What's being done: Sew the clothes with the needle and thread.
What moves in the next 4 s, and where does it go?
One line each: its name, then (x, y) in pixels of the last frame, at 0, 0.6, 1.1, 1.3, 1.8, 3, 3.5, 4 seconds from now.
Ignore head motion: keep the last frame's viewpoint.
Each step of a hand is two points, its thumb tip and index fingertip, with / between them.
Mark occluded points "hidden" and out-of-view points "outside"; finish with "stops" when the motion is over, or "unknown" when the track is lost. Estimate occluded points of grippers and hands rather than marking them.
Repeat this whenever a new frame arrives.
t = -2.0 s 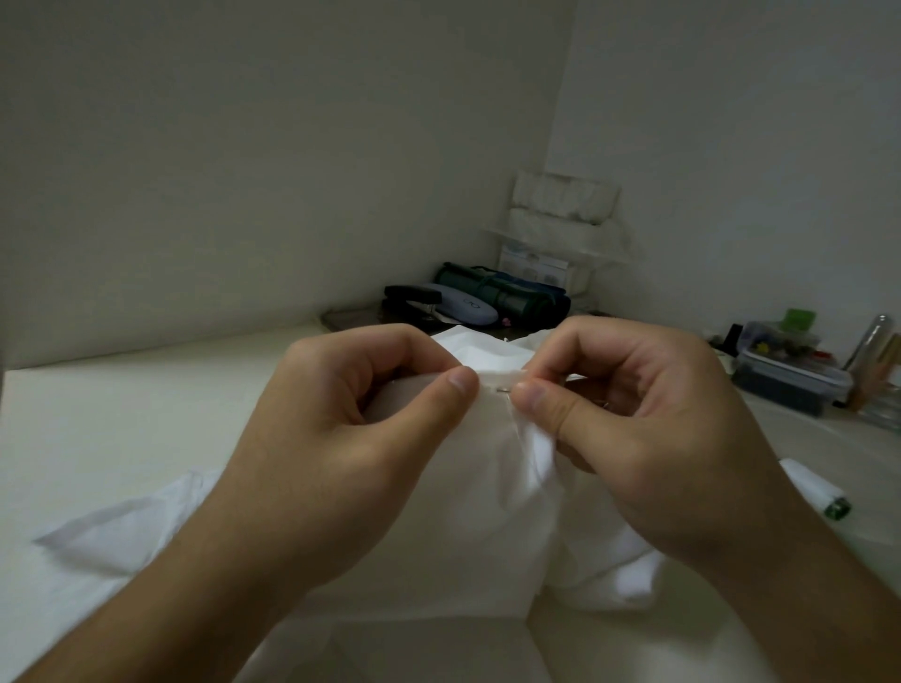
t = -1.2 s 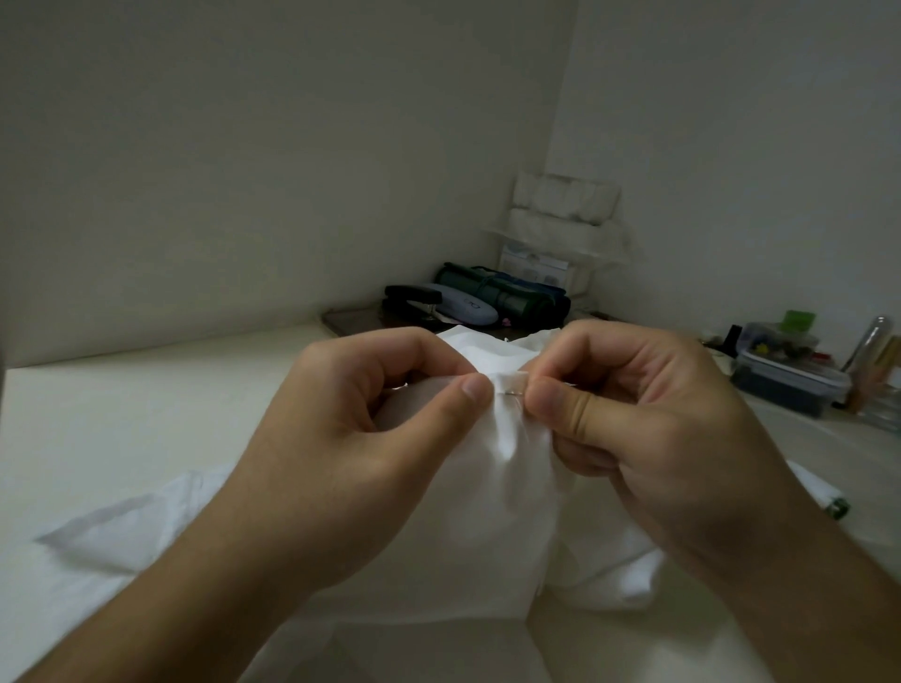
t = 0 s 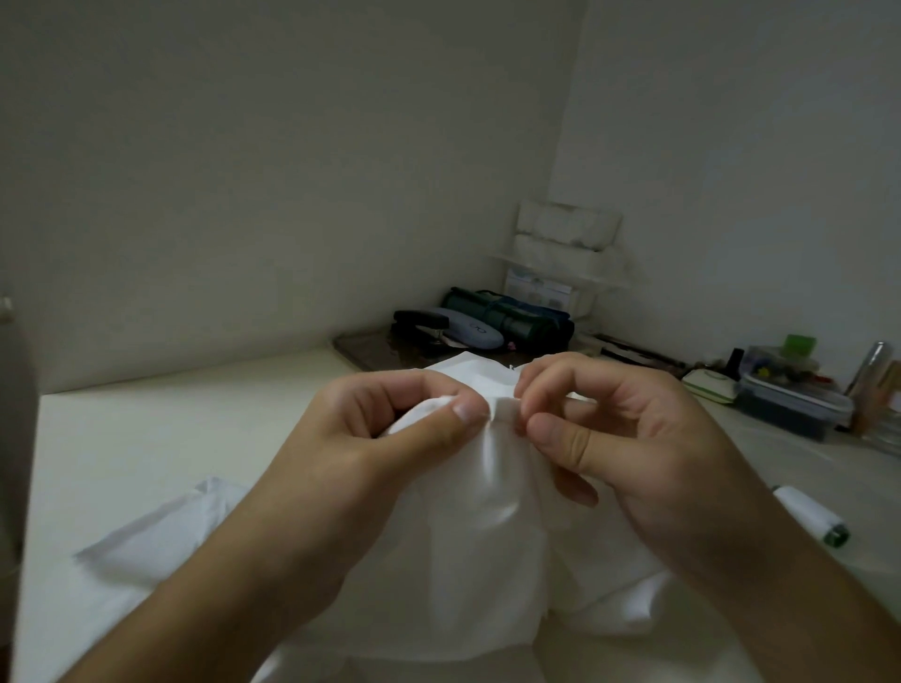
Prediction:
sewing needle with white thread: (514, 421) (513, 430) (509, 421) (509, 426) hidden hidden (587, 405) hidden
left hand: (478, 409)/(483, 441) (498, 411)/(504, 459) (485, 405)/(494, 450) (488, 408)/(505, 449) (505, 424)/(510, 459) (496, 420)/(505, 438) (496, 424)/(507, 448) (498, 424)/(509, 447)
right hand: (526, 434)/(529, 439) (515, 445)/(526, 452) (525, 429)/(530, 437) (519, 435)/(516, 439) (497, 457)/(515, 447) (554, 387)/(554, 397) (537, 403)/(543, 425) (520, 413)/(524, 433)

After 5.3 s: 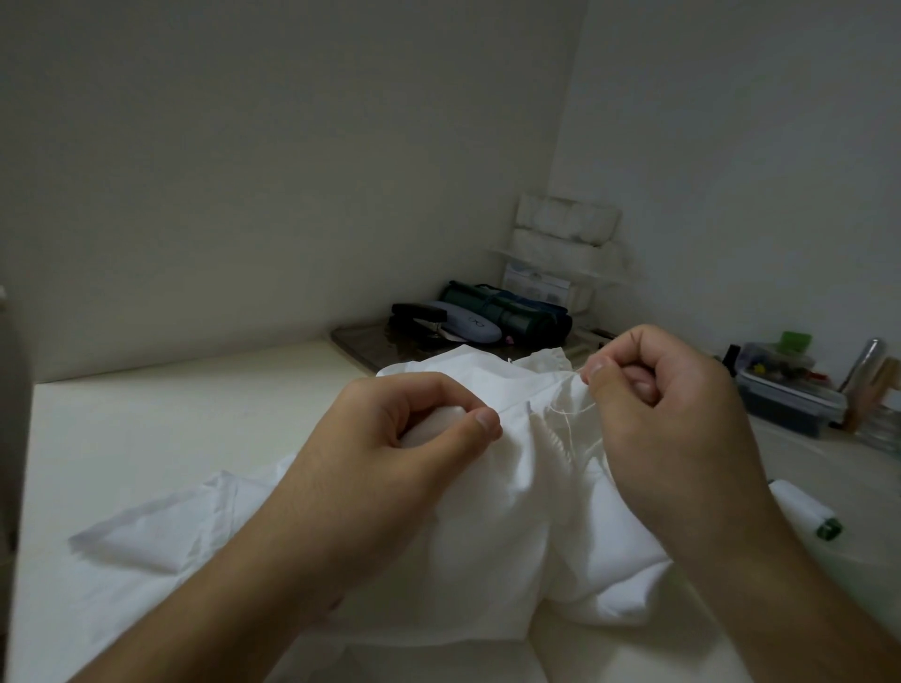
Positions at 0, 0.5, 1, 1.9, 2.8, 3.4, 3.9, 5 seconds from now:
sewing needle with white thread: hidden hidden (577, 394) (560, 357) (542, 398) (514, 416) stops
left hand: (494, 414)/(505, 434) (438, 394)/(477, 377) (474, 412)/(493, 395) (474, 389)/(482, 404) (469, 397)/(487, 407) (484, 400)/(497, 421) (483, 403)/(494, 419) (497, 397)/(489, 424)
right hand: (595, 360)/(591, 388) (570, 407)/(532, 429) (526, 393)/(528, 421) (566, 371)/(568, 377) (556, 403)/(563, 426) (527, 413)/(541, 439) (530, 415)/(547, 440) (529, 422)/(542, 439)

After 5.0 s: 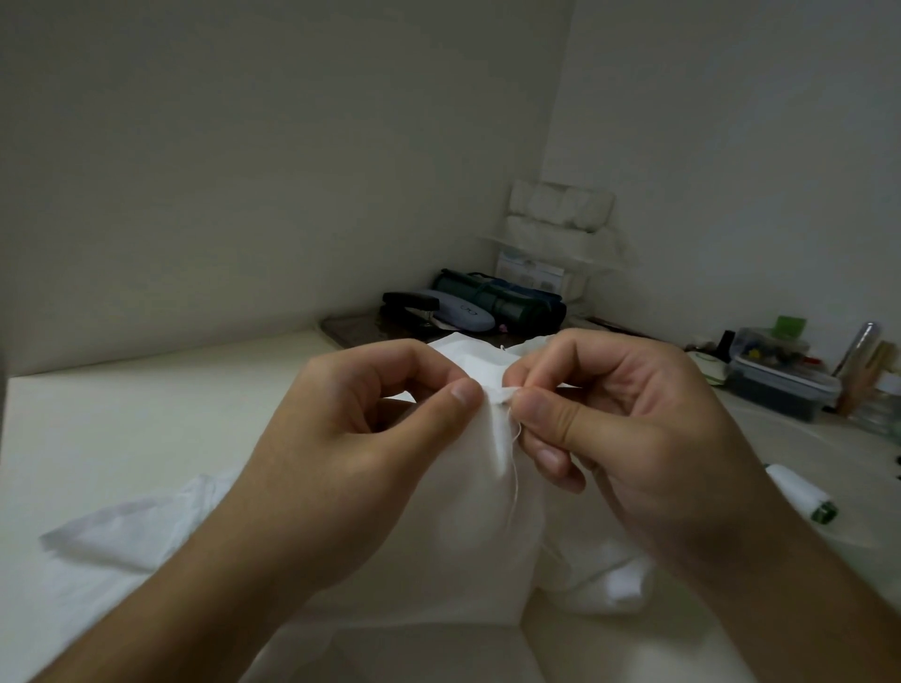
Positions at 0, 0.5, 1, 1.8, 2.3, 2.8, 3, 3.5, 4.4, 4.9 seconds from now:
sewing needle with white thread: (507, 403) (508, 410) (502, 401) (494, 387) (496, 397) (476, 418) hidden hidden hidden hidden
left hand: (486, 381)/(478, 410) (497, 399)/(489, 425) (497, 394)/(493, 424) (457, 363)/(475, 410) (474, 372)/(486, 426) (493, 391)/(503, 429) (505, 398)/(505, 432) (490, 403)/(488, 433) (473, 389)/(487, 386) (478, 399)/(485, 417)
right hand: (520, 407)/(534, 424) (515, 420)/(530, 436) (494, 410)/(507, 427) (519, 400)/(516, 414) (502, 410)/(517, 416) (472, 435)/(471, 409) (482, 430)/(489, 424) (480, 433)/(496, 429) (511, 414)/(511, 418) (517, 398)/(513, 366)

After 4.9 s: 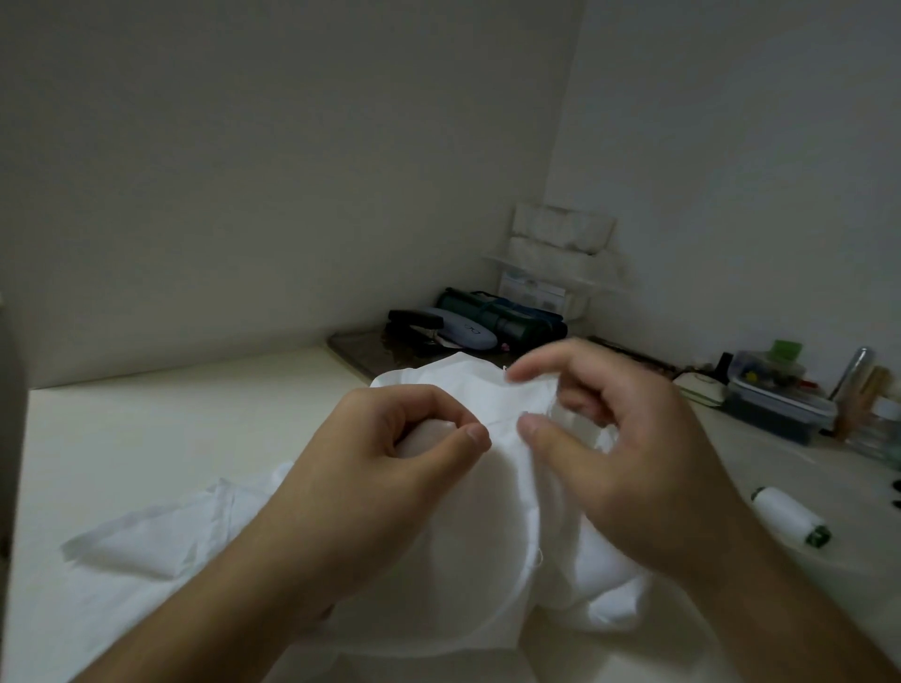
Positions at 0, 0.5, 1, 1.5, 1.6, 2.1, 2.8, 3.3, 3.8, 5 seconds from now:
left hand: (482, 421)/(489, 439) (482, 419)/(488, 434) (482, 420)/(487, 434) (481, 421)/(488, 436) (480, 420)/(488, 434) (445, 405)/(470, 401) (475, 417)/(481, 419) (470, 392)/(461, 407) (472, 402)/(466, 411) (473, 421)/(463, 427)
right hand: (519, 421)/(515, 391) (560, 387)/(561, 373) (571, 383)/(574, 405) (533, 405)/(540, 430) (545, 403)/(553, 427) (550, 426)/(561, 450) (522, 406)/(531, 430) (562, 378)/(523, 367) (561, 374)/(556, 373) (497, 442)/(535, 483)

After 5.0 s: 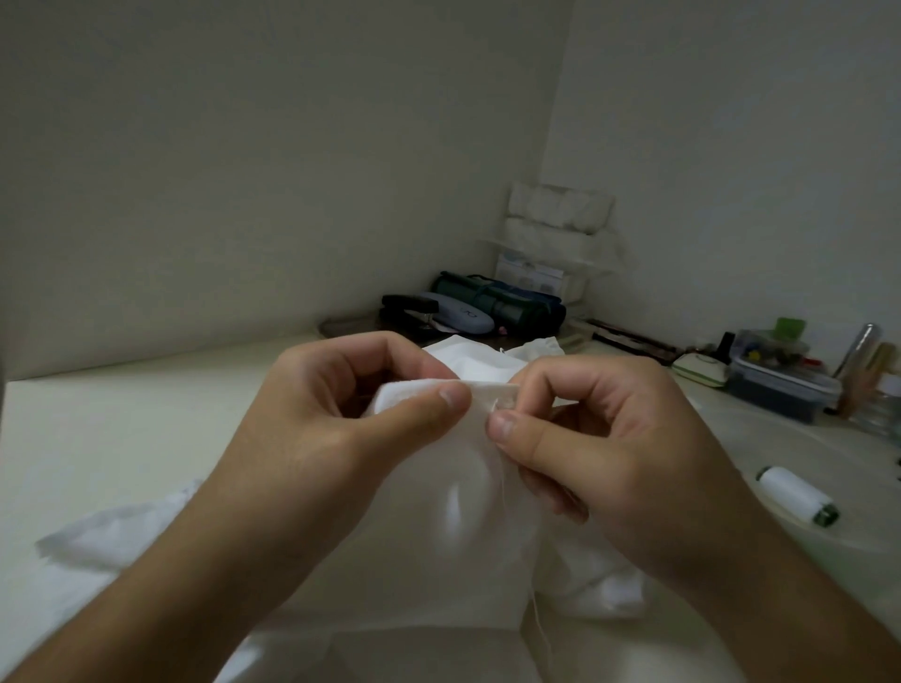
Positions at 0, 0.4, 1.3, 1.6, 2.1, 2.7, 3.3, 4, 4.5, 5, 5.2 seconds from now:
sewing needle with white thread: (498, 404) (515, 379) (556, 320) (502, 380) (494, 401) (504, 401) (498, 406) (496, 407) (505, 400) stops
left hand: (465, 400)/(456, 408) (467, 399)/(458, 407) (460, 388)/(459, 399) (458, 390)/(457, 401) (466, 393)/(470, 404) (460, 389)/(463, 398) (464, 392)/(467, 410) (464, 392)/(465, 411) (463, 391)/(463, 414) (482, 415)/(481, 421) (483, 412)/(485, 420)
right hand: (493, 423)/(533, 466) (480, 423)/(522, 463) (567, 333)/(559, 384) (533, 377)/(526, 396) (511, 395)/(527, 417) (519, 385)/(538, 408) (506, 401)/(531, 418) (503, 401)/(536, 419) (519, 397)/(537, 417) (520, 400)/(536, 422) (516, 404)/(534, 426)

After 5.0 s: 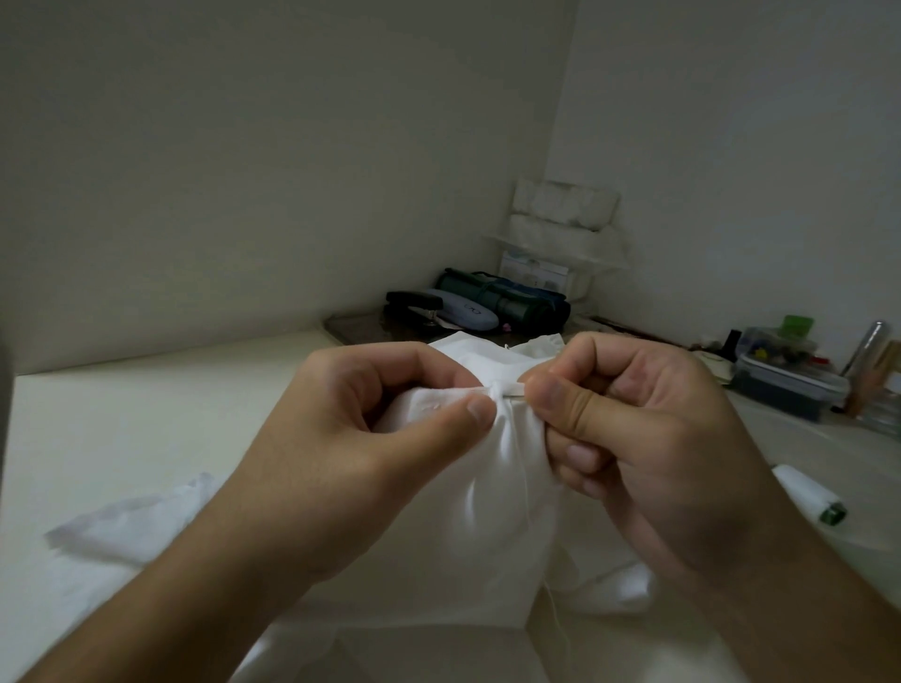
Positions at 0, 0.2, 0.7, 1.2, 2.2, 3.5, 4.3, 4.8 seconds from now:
sewing needle with white thread: (514, 399) (512, 399) (508, 402) (504, 397) (505, 392) (663, 312) hidden hidden
left hand: (488, 409)/(487, 415) (489, 407)/(491, 415) (502, 396)/(498, 404) (489, 393)/(491, 405) (484, 387)/(485, 413) (479, 420)/(478, 442) (500, 389)/(512, 408) (490, 400)/(500, 425)
right hand: (527, 395)/(543, 417) (522, 399)/(540, 420) (519, 400)/(536, 426) (512, 385)/(511, 411) (514, 399)/(517, 406) (623, 311)/(610, 323) (529, 378)/(527, 385) (494, 415)/(483, 415)

